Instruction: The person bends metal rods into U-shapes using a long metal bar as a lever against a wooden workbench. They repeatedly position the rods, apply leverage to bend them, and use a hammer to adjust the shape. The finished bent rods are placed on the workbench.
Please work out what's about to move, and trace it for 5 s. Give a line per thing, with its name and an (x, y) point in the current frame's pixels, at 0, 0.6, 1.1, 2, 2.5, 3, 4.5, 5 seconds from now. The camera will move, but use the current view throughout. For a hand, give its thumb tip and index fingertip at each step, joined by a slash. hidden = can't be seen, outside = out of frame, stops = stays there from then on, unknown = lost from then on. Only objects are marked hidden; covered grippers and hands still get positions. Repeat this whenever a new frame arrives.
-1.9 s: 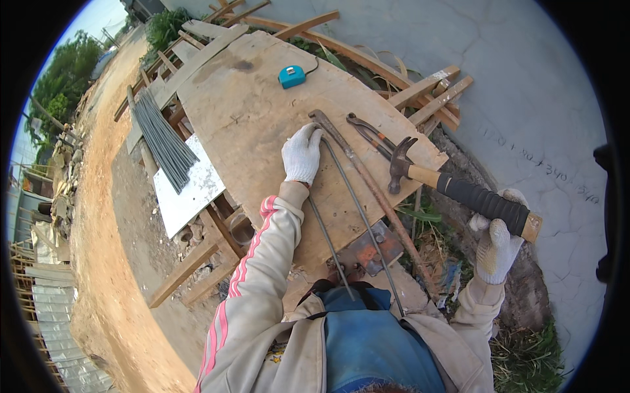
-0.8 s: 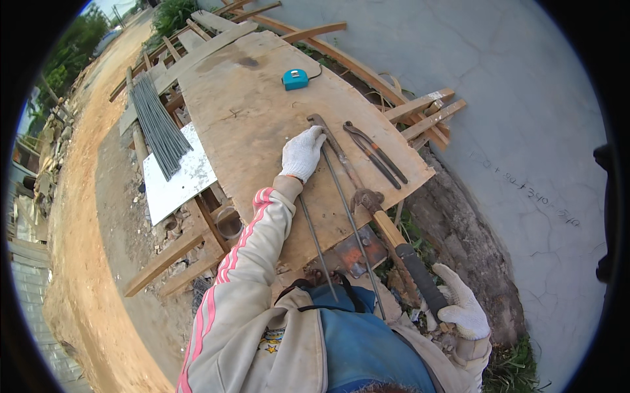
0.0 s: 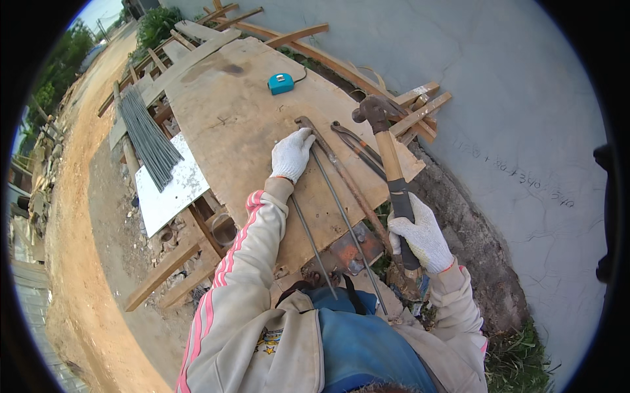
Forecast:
claw hammer with black-wrapped wooden handle: (397, 183) (378, 160) (371, 163) (364, 171) (363, 174) (362, 175) (367, 173) (367, 172)
right hand: (393, 222)/(391, 200) (380, 181)/(387, 163) (370, 182)/(380, 162) (364, 187)/(377, 169) (364, 190)/(375, 174) (363, 190)/(374, 173) (365, 190)/(378, 178) (366, 185)/(379, 169)

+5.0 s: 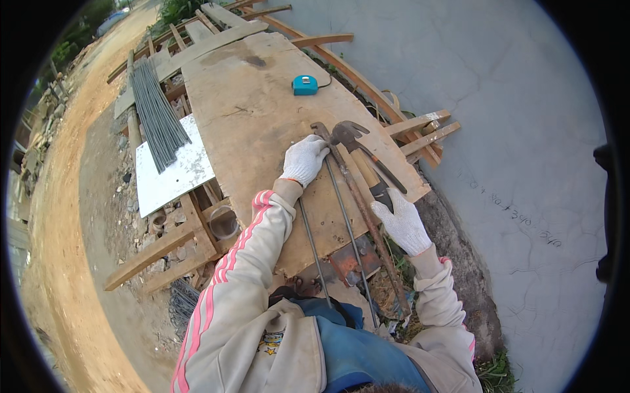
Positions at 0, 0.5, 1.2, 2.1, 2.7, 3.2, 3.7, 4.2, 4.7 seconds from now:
claw hammer with black-wrapped wooden handle: (377, 188) (378, 190) (352, 192) (239, 86) (227, 101) stops
long rusty bending bar: (365, 209) (365, 209) (365, 209) (365, 209) (365, 209) (370, 214) (409, 214) (408, 314) (424, 305)
U-shaped bent steel rod: (346, 218) (347, 219) (340, 219) (340, 219) (340, 219) (353, 222) (350, 225) stops
left hand: (327, 149)/(324, 144) (329, 151)/(325, 147) (319, 183)/(318, 177) (304, 233)/(297, 227) (310, 233)/(305, 216) (345, 184)/(335, 155) (340, 179)/(323, 145) stops
right hand: (374, 201)/(387, 186) (379, 209)/(385, 201) (365, 217)/(358, 197) (243, 93)/(255, 86) (408, 261)/(419, 246) (397, 283)/(409, 273) (416, 302)/(422, 297) (410, 350)/(418, 354) (442, 318)/(452, 319)

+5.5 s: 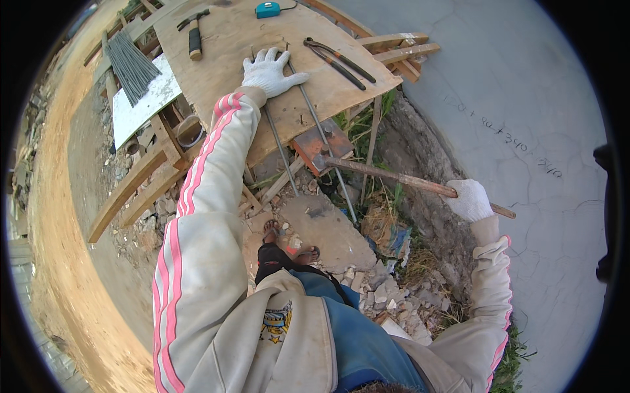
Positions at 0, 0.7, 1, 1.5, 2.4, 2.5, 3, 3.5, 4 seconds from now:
long rusty bending bar: (421, 184) (422, 188) (422, 193) (398, 232) (375, 250) (376, 254) (362, 270) stops
U-shaped bent steel rod: (319, 128) (319, 121) (320, 120) (324, 116) (332, 117) (334, 117) (339, 118) (338, 118) (334, 115)
left hand: (306, 78)/(286, 52) (306, 77)/(286, 52) (308, 78)/(288, 51) (310, 79)/(290, 51) (317, 79)/(295, 49) stops
right hand: (443, 196)/(452, 196) (443, 198)/(452, 199) (444, 199)/(453, 206) (408, 256)/(422, 263) (380, 275)/(396, 296) (380, 275)/(396, 297) (363, 287)/(377, 304) (371, 293)/(385, 306) (370, 299)/(384, 308)

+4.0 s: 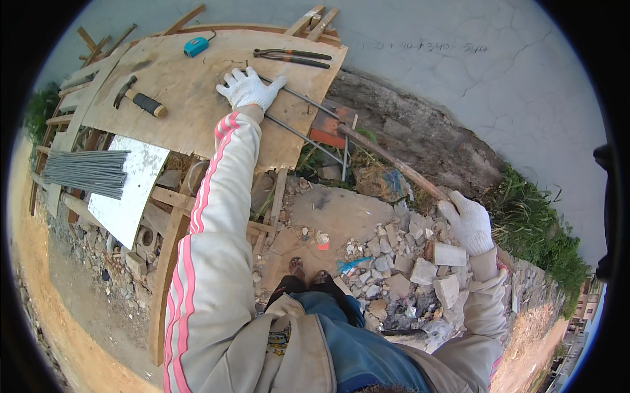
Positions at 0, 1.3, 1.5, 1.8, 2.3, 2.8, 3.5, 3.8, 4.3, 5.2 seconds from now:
long rusty bending bar: (429, 187) (427, 212) (429, 210) (413, 232) (403, 233) (405, 226) (401, 207) (402, 190) (356, 159) (343, 118)
U-shaped bent steel rod: (311, 102) (318, 103) (319, 103) (322, 101) (319, 102) (313, 100) (307, 103) (300, 102) (296, 98) (274, 75)
left hand: (282, 80)/(246, 69) (287, 89)/(249, 65) (290, 88)/(250, 65) (290, 87)/(250, 65) (291, 88)/(252, 68) (287, 86)/(249, 68) (272, 80)/(245, 68) (257, 85)/(242, 76) (228, 94)/(213, 93) (187, 83)/(188, 74)
right hand: (442, 205)/(452, 207) (470, 283)/(475, 291) (471, 284)/(475, 291) (436, 312)/(442, 321) (424, 309)/(430, 321) (436, 303)/(443, 303) (435, 302)/(440, 305) (375, 237)/(379, 238) (339, 156)/(340, 167) (338, 150)/(348, 165)

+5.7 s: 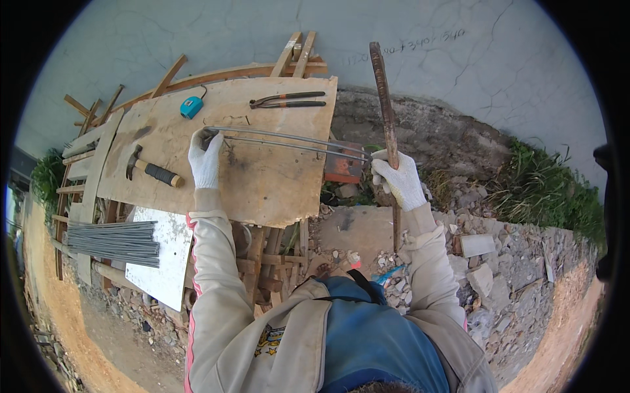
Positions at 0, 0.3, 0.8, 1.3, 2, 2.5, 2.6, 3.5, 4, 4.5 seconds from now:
long rusty bending bar: (391, 142) (380, 141) (377, 148) (368, 148) (359, 152) (349, 158) (349, 157) (360, 154) (379, 152) (404, 197)
U-shaped bent steel rod: (293, 138) (298, 134) (296, 147) (299, 142) (306, 151) (305, 157) stops
left hand: (219, 135)/(214, 131) (220, 146)/(216, 135) (225, 159)/(220, 148) (273, 154)/(254, 141) (275, 141)/(247, 138) (265, 140)/(243, 140) (264, 141)/(244, 140) (270, 140)/(247, 138) (271, 137)/(243, 133) (272, 136)/(242, 132)
right hand: (374, 162)/(373, 159) (367, 156)/(366, 153) (366, 161)/(367, 160) (368, 165)/(378, 167) (360, 170)/(362, 175) (354, 174)/(357, 175) (356, 175)/(358, 176) (361, 172)/(365, 175) (392, 171)/(392, 167) (424, 206)/(428, 206)

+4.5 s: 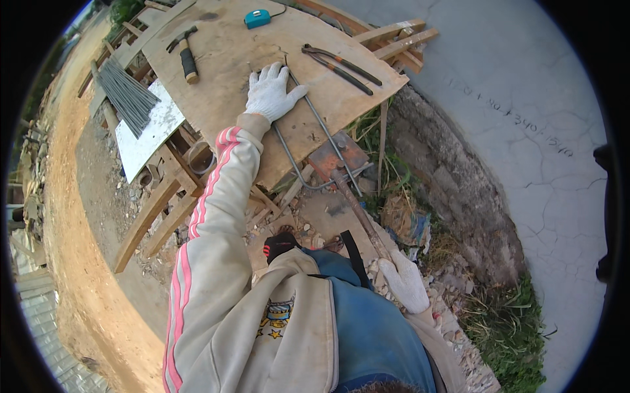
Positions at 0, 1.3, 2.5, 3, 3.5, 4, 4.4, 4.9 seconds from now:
long rusty bending bar: (375, 239) (422, 211) (428, 197) (418, 223) (396, 243) (364, 262) (373, 269) (372, 284)
U-shaped bent steel rod: (325, 129) (327, 123) (323, 121) (325, 118) (338, 118) (348, 117) (342, 114) (343, 112)
left hand: (305, 89)/(285, 67) (308, 86)/(282, 64) (307, 87)/(282, 63) (309, 85)/(283, 63) (317, 83)/(291, 63) (325, 85)/(299, 64) stops
right hand: (383, 264)/(388, 266) (425, 223)/(438, 226) (424, 205)/(441, 202) (409, 226)/(426, 230) (389, 248)/(399, 260) (354, 269)/(362, 278) (364, 347)/(367, 342) (362, 365)/(354, 370)

